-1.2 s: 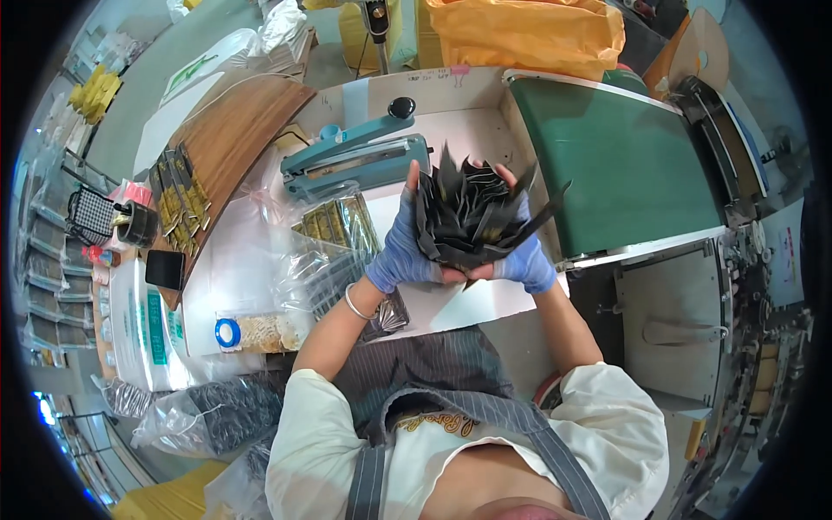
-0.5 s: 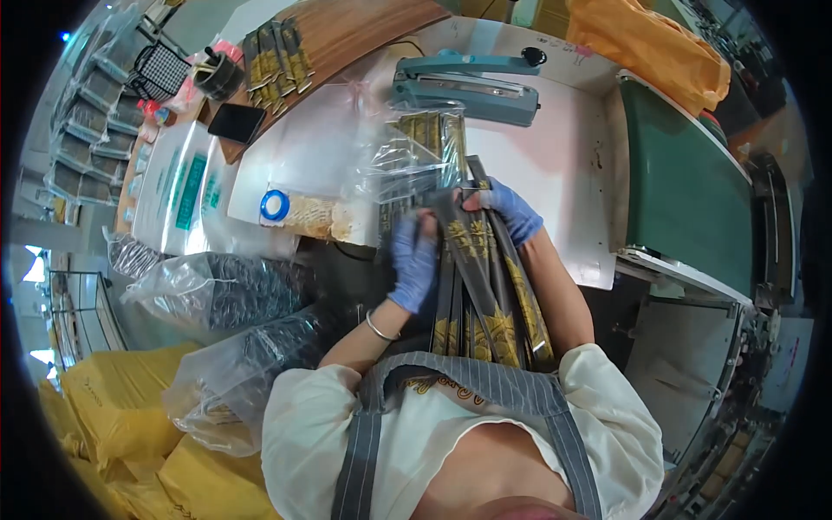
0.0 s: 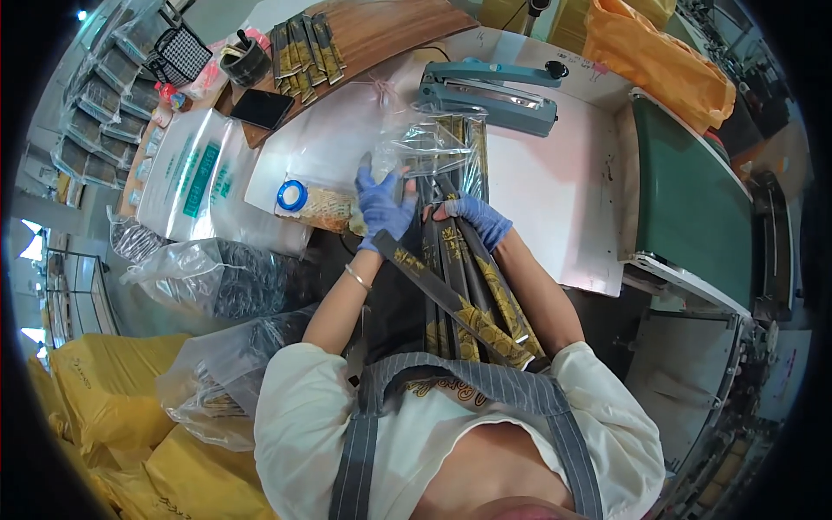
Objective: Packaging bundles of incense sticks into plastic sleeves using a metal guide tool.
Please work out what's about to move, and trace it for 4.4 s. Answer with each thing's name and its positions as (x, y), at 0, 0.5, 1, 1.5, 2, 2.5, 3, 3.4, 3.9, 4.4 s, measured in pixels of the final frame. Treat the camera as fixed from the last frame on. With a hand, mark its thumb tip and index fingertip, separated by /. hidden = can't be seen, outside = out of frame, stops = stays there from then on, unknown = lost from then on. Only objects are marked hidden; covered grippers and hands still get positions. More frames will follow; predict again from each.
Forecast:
bundle of black and gold incense packets: (460, 279) (458, 279) (500, 287) (524, 281) (514, 274) (499, 281) (496, 277) (548, 188) (549, 156) (522, 168)
clear plastic sleeve: (419, 149) (408, 148) (514, 162) (521, 167) (513, 165) (522, 202) (507, 250) (554, 180) (556, 147) (524, 153)
teal heat sealer: (489, 96) (489, 96) (489, 96) (489, 96) (489, 96) (489, 96) (489, 96) (489, 96) (489, 96) (477, 79)
left hand: (411, 184)/(402, 163) (411, 191)/(411, 153) (487, 222)/(529, 204) (486, 235)/(519, 217) (493, 249)/(524, 241) (470, 270)/(477, 251) (447, 313)/(449, 312) (480, 108)/(490, 96) (549, 161)/(543, 126) (512, 131)/(509, 129)
right hand: (441, 214)/(431, 215) (436, 209)/(424, 191) (530, 234)/(540, 219) (515, 309)/(529, 298) (523, 240)/(557, 228) (541, 272)/(527, 278) (508, 326)/(501, 324) (625, 180)/(634, 182) (583, 144)/(591, 140) (536, 40)/(535, 39)

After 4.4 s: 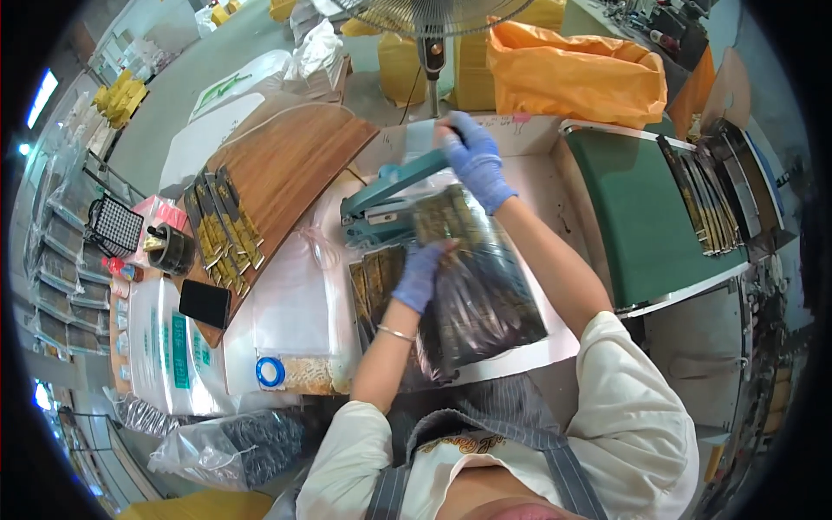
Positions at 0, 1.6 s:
bundle of black and gold incense packets: (478, 276) outside
clear plastic sleeve: (474, 266) outside
filled plastic pack of incense packets: (387, 312) outside
teal heat sealer: (400, 201) outside
left hand: (455, 244)/(452, 237) outside
right hand: (447, 133)/(446, 131) outside

